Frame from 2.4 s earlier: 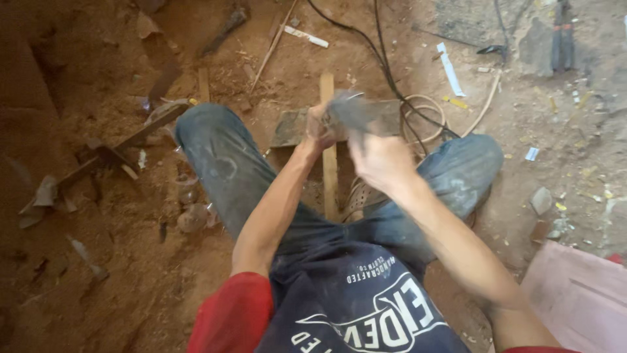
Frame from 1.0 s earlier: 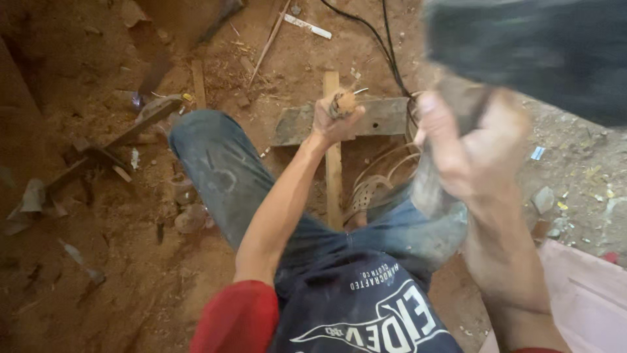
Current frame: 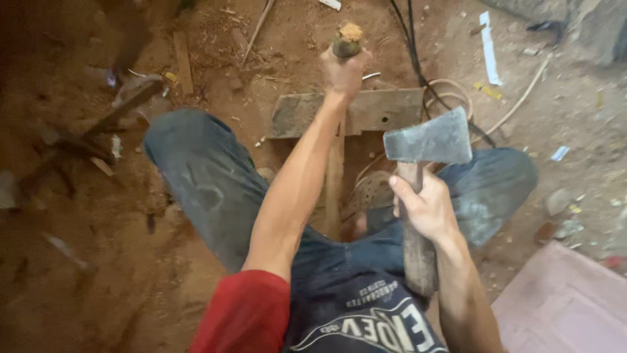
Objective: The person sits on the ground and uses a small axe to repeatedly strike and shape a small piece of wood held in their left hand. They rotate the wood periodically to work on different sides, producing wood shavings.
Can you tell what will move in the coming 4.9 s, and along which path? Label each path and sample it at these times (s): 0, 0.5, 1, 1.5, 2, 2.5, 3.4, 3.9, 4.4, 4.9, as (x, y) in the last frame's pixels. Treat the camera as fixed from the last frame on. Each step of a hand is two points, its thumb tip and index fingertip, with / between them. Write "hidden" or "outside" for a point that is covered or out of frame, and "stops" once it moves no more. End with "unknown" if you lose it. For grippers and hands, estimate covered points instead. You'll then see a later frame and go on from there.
small axe with wooden handle: (411, 181) (413, 191) (427, 214) (399, 184) (550, 188) (499, 171) (420, 191) (410, 182) (410, 177) (416, 190)
chisel with frayed wooden handle: (348, 40) (351, 25) (327, 97) (335, 127) (333, 125) (336, 96) (344, 116) (352, 100) (357, 78) (353, 79)
left hand: (364, 35)/(363, 34) (373, 39)/(364, 46) (354, 105)/(344, 110) (358, 129)/(348, 126) (354, 127)/(343, 127) (357, 106)/(349, 99) (364, 106)/(353, 111) (379, 92)/(364, 94) (387, 79)/(370, 79) (379, 79)/(366, 82)
right hand: (393, 175)/(395, 179) (396, 187)/(398, 194) (406, 214)/(408, 201) (382, 186)/(393, 180) (428, 187)/(443, 163) (439, 172)/(445, 152) (401, 189)/(401, 192) (394, 180)/(394, 180) (392, 175)/(395, 180) (393, 189)/(397, 189)

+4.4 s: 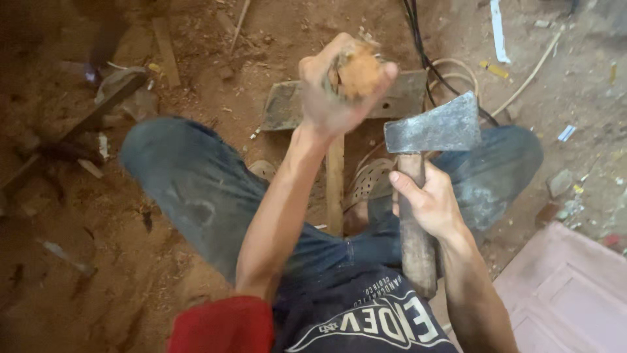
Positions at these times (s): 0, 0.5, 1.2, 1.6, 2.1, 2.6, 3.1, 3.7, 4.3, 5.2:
small axe with wooden handle: (412, 176) (420, 193) (558, 208) (416, 147) (388, 144) (370, 152) (360, 147) (358, 154) (404, 146) (371, 156)
chisel with frayed wooden handle: (355, 75) (351, 72) (341, 78) (344, 75) (334, 91) (328, 115) (321, 93) (334, 90) (348, 87) (329, 112)
left hand: (388, 76)/(369, 76) (379, 73)/(364, 75) (371, 81)/(358, 81) (370, 76)/(361, 70) (362, 76)/(354, 67) (351, 78)/(349, 67) (353, 82)/(348, 68) (356, 88)/(349, 79) (360, 94)/(358, 93) (352, 99)/(348, 98)
right hand: (394, 175)/(397, 179) (396, 192)/(399, 190) (504, 198)/(518, 179) (391, 164)/(420, 136) (369, 146)/(391, 115) (360, 157)/(376, 130) (352, 157)/(371, 135) (348, 163)/(368, 136) (389, 156)/(407, 123) (355, 159)/(364, 141)

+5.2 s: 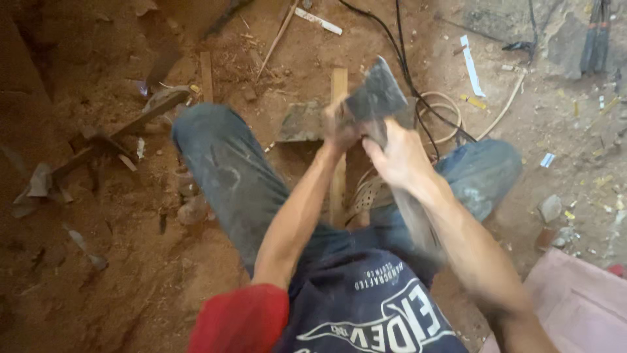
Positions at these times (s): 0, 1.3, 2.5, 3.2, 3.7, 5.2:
small axe with wooden handle: (378, 132) (406, 163) (417, 176) (415, 179) (436, 149) (547, 118)
chisel with frayed wooden handle: (342, 114) (373, 68) (355, 79) (351, 82) (361, 112) (347, 93)
left hand: (362, 103)/(359, 102) (376, 49)/(372, 48) (378, 73)/(368, 73) (374, 83)/(366, 83) (381, 110)/(369, 110) (368, 99)/(359, 94)
right hand: (365, 133)/(372, 121) (392, 161)/(392, 163) (399, 171)/(401, 174) (396, 178)/(399, 179) (408, 142)/(417, 134) (466, 120)/(486, 72)

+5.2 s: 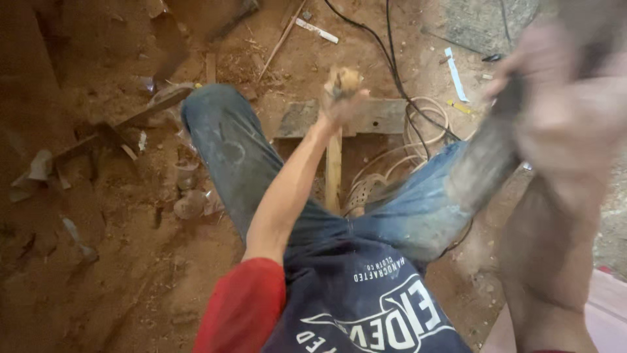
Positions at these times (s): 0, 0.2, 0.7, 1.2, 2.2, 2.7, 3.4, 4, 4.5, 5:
small axe with wooden handle: (539, 83) (395, 109) (537, 101) (551, 89) (378, 138) (370, 135) (419, 151) (433, 145) (386, 128) (379, 122)
chisel with frayed wooden handle: (344, 84) (348, 103) (349, 98) (352, 85) (338, 117) (336, 119) (349, 59) (351, 78) (344, 102) (337, 104)
left hand: (364, 90)/(356, 85) (367, 104)/(356, 102) (368, 105)/(359, 101) (369, 94)/(361, 83) (359, 109)/(354, 102) (363, 114)/(358, 96) (380, 59)/(368, 65) (375, 80)/(361, 91) (370, 102)/(356, 101) (366, 91)/(359, 84)
right hand: (463, 87)/(482, 43) (373, 113)/(392, 90) (440, 99)/(450, 88) (456, 97)/(469, 72) (365, 149)/(382, 142) (359, 138)/(371, 126) (403, 150)/(404, 155) (412, 147)/(416, 140) (373, 137)/(388, 132) (368, 130)/(382, 112)

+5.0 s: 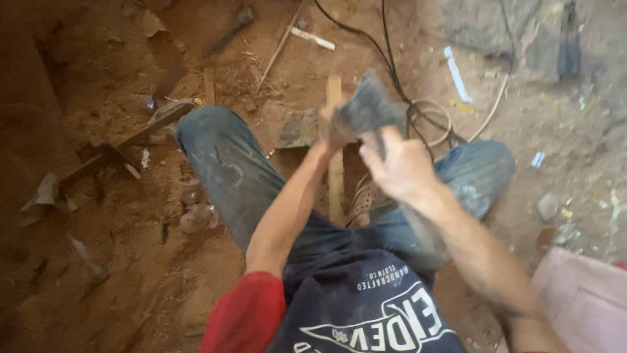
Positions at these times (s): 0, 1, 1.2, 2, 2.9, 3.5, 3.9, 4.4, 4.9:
small axe with wooden handle: (375, 140) (369, 143) (412, 121) (400, 166) (406, 165) (433, 167) (480, 149) (401, 122) (379, 148)
chisel with frayed wooden handle: (334, 120) (334, 133) (339, 102) (348, 59) (348, 61) (350, 86) (348, 117) (337, 105) (340, 130)
left hand: (362, 106)/(355, 99) (360, 122)/(358, 105) (360, 113)/(356, 106) (361, 61)/(358, 65) (367, 68)/(363, 68) (367, 93)/(360, 95) (365, 107)/(356, 113) (357, 114)/(349, 104) (357, 122)/(353, 108)
right hand: (365, 148)/(378, 130) (361, 143)/(368, 133) (394, 135)/(408, 121) (386, 160)/(385, 164) (389, 162)/(391, 167) (409, 168)/(412, 161) (456, 143)/(457, 130) (387, 133)/(395, 124) (368, 148)/(384, 140)

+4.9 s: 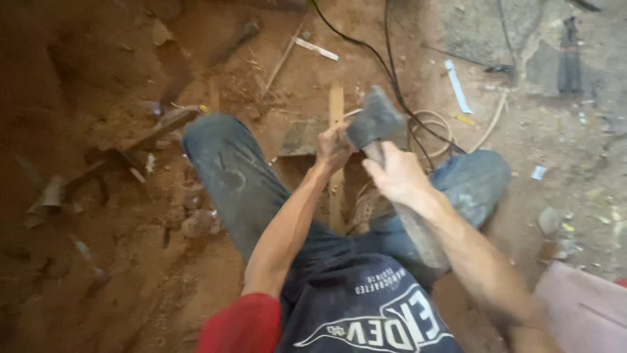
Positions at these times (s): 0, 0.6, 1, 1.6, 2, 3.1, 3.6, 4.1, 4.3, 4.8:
small axe with wooden handle: (377, 152) (364, 166) (408, 166) (416, 159) (411, 158) (507, 81) (479, 86) (411, 113) (511, 83) (487, 92)
chisel with frayed wooden handle: (341, 136) (334, 147) (353, 124) (346, 83) (347, 85) (356, 93) (354, 94) (347, 102) (348, 92) (341, 79)
left hand: (357, 128)/(353, 115) (357, 130)/(352, 119) (376, 112)/(360, 117) (370, 83)/(361, 89) (365, 83)/(359, 90) (376, 100)/(366, 97) (373, 99)/(366, 96) (367, 96)/(360, 93) (367, 94)/(359, 94) (362, 87)/(353, 84)
right hand: (366, 153)/(382, 145) (358, 169)/(365, 147) (391, 165)/(394, 165) (397, 161)/(401, 156) (392, 161)/(396, 152) (461, 80)/(472, 77) (435, 97)/(441, 95) (395, 115)/(412, 109) (437, 63)/(440, 73) (433, 100)/(450, 85)

